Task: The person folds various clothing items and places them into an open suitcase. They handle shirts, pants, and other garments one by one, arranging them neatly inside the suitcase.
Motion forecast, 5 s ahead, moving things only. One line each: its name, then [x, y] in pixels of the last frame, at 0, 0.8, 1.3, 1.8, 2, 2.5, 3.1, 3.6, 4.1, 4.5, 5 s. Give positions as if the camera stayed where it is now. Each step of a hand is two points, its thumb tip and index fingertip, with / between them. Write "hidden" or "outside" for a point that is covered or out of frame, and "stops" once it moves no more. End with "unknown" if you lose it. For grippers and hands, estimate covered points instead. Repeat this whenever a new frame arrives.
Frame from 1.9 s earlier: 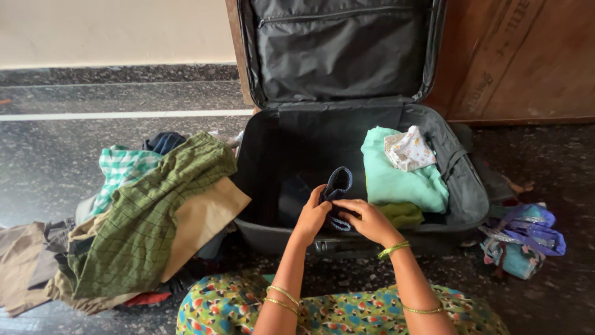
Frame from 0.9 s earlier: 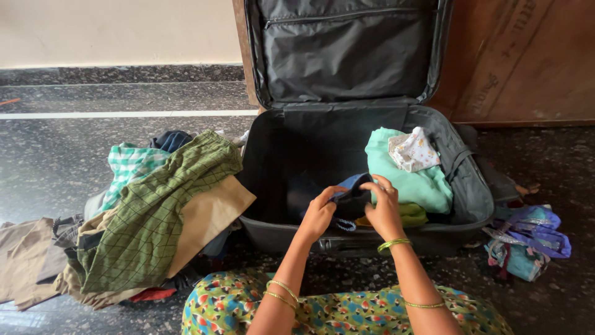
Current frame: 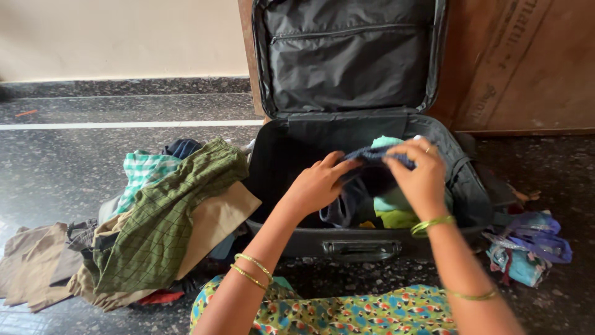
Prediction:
small blue jeans: [355, 186] [359, 172] [351, 172] [382, 141] [384, 117] [323, 128] [355, 179] [351, 193] [352, 198] [354, 203] [352, 195]
left hand: [339, 185]/[358, 161] [358, 137]/[359, 118] [368, 133]/[352, 125] [391, 88]/[377, 75] [373, 63]/[354, 35] [251, 109]/[256, 94] [293, 188]/[290, 171] [291, 200]/[287, 182] [286, 206]/[276, 184] [289, 208]/[290, 195] [317, 233]/[319, 226]
right hand: [387, 159]/[393, 154] [374, 139]/[391, 130] [352, 167]/[370, 148] [368, 160]/[395, 149] [378, 166]/[398, 159] [413, 167]/[415, 154] [441, 178]/[433, 162] [421, 178]/[425, 178] [414, 188]/[419, 187] [414, 192]/[422, 188] [387, 163]/[392, 165]

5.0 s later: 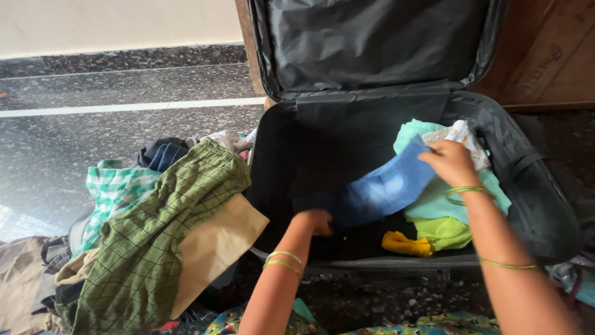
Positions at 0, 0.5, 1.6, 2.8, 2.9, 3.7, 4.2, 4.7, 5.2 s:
small blue jeans: [372, 194] [338, 206] [337, 190] [335, 204] [337, 205] [337, 186] [328, 162] [333, 165] [295, 169]
left hand: [329, 237]/[331, 227] [335, 161]/[340, 168] [314, 181]/[307, 169] [311, 216]/[293, 192] [311, 218]/[294, 194] [329, 201]/[318, 180] [316, 166]/[310, 158] [331, 186]/[307, 166] [308, 195]/[305, 180]
right hand: [420, 157]/[426, 158] [336, 177]/[338, 170] [351, 232]/[350, 221] [357, 209]/[366, 205] [358, 208]/[371, 201] [356, 172]/[353, 163] [339, 179]/[344, 166] [345, 172]/[347, 166] [336, 199]/[338, 186]

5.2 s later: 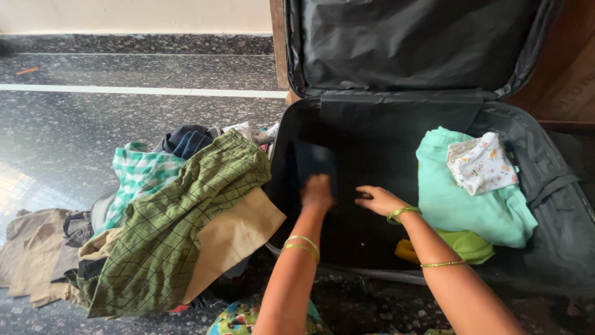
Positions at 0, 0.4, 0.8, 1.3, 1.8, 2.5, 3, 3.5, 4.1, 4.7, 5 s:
small blue jeans: [316, 167] [317, 168] [316, 167] [325, 169] [320, 169] [317, 190] stops
olive green checked pants: [177, 212] [177, 212] [177, 212] [177, 212] [177, 212] [177, 212] [177, 212] [177, 212] [173, 217] [186, 242] [381, 169]
left hand: [327, 195]/[324, 179] [334, 217]/[346, 203] [342, 205]/[338, 189] [334, 200]/[342, 197] [329, 211]/[332, 200] [359, 251]/[353, 235] [353, 233]/[348, 226] [302, 202]/[301, 192] [249, 174]/[246, 170] [290, 120]/[283, 111] [442, 98]/[428, 88]
right hand: [356, 202]/[358, 188] [359, 212]/[358, 199] [356, 212]/[354, 201] [356, 212]/[356, 200] [356, 211]/[356, 201] [363, 206]/[363, 196] [362, 253]/[364, 238] [357, 249]/[363, 243] [359, 252]/[365, 248] [359, 250]/[366, 245] [374, 224]/[391, 221]

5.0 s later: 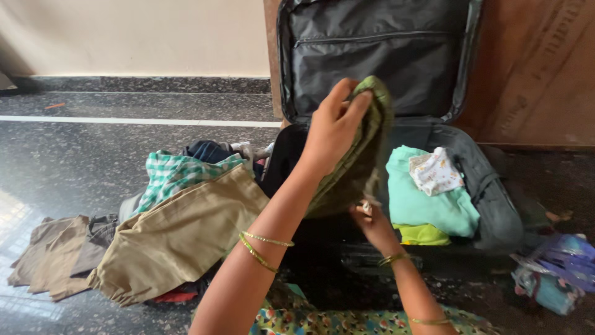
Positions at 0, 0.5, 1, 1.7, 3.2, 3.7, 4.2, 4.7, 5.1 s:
olive green checked pants: [353, 163] [384, 166] [465, 106] [402, 165] [400, 206] [398, 175] [360, 151] [364, 148] [323, 138]
left hand: [367, 95]/[363, 93] [413, 60]/[408, 61] [398, 75]/[401, 66] [323, 141]/[315, 131] [415, 156]/[411, 131] [407, 85]/[388, 69] [399, 6]/outside outside outside
right hand: [352, 211]/[366, 210] [425, 148]/[426, 132] [514, 57]/[521, 33] [445, 136]/[447, 127] [420, 153]/[409, 134] [426, 179]/[415, 169] [375, 218]/[376, 205] [358, 234]/[361, 222] [363, 255]/[361, 251]

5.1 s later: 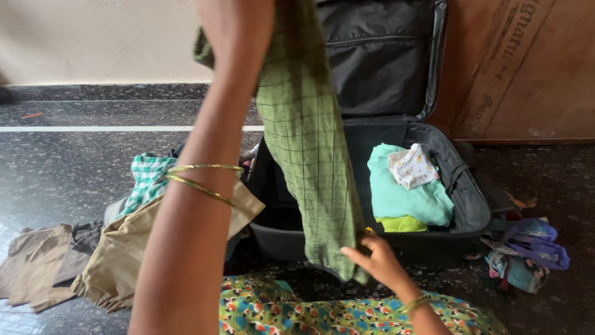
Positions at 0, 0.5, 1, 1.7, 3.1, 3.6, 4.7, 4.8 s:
olive green checked pants: [305, 140] [301, 130] [333, 171] [341, 175] [338, 187] [340, 178] [313, 171] [308, 167]
left hand: outside [185, 11]/[169, 12] [228, 119]/[221, 127] [239, 141]/[235, 149] [340, 162]/[330, 161] [347, 168]/[359, 144] [297, 178]/[292, 164] [299, 177]/[286, 157]
right hand: [346, 250]/[344, 247] [439, 199]/[442, 209] [447, 195]/[453, 181] [447, 166]/[459, 162] [348, 176]/[340, 173] [348, 179]/[354, 145] [320, 143]/[325, 134] [315, 142]/[322, 135]

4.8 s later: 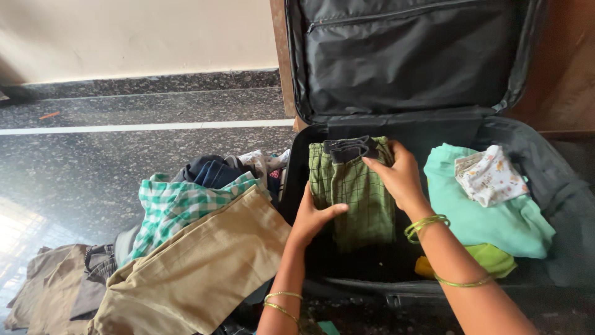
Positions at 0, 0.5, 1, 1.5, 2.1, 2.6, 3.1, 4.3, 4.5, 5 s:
olive green checked pants: [355, 191] [336, 195] [331, 200] [329, 198] [328, 195] [327, 194] [328, 195] stops
left hand: [342, 204]/[323, 175] [323, 186]/[309, 160] [322, 195]/[321, 185] [316, 200]/[314, 191] [319, 204]/[317, 192] [318, 207]/[320, 191] [317, 208]/[318, 194] [325, 211]/[321, 197] [328, 217]/[321, 199] [330, 238]/[319, 201]
right hand: [365, 159]/[373, 147] [352, 155]/[368, 160] [345, 181]/[352, 173] [342, 199]/[350, 192] [334, 200]/[334, 199] [343, 199]/[350, 189] [339, 199]/[353, 192] [347, 213]/[352, 211] [344, 204]/[345, 187] [340, 214]/[330, 204]

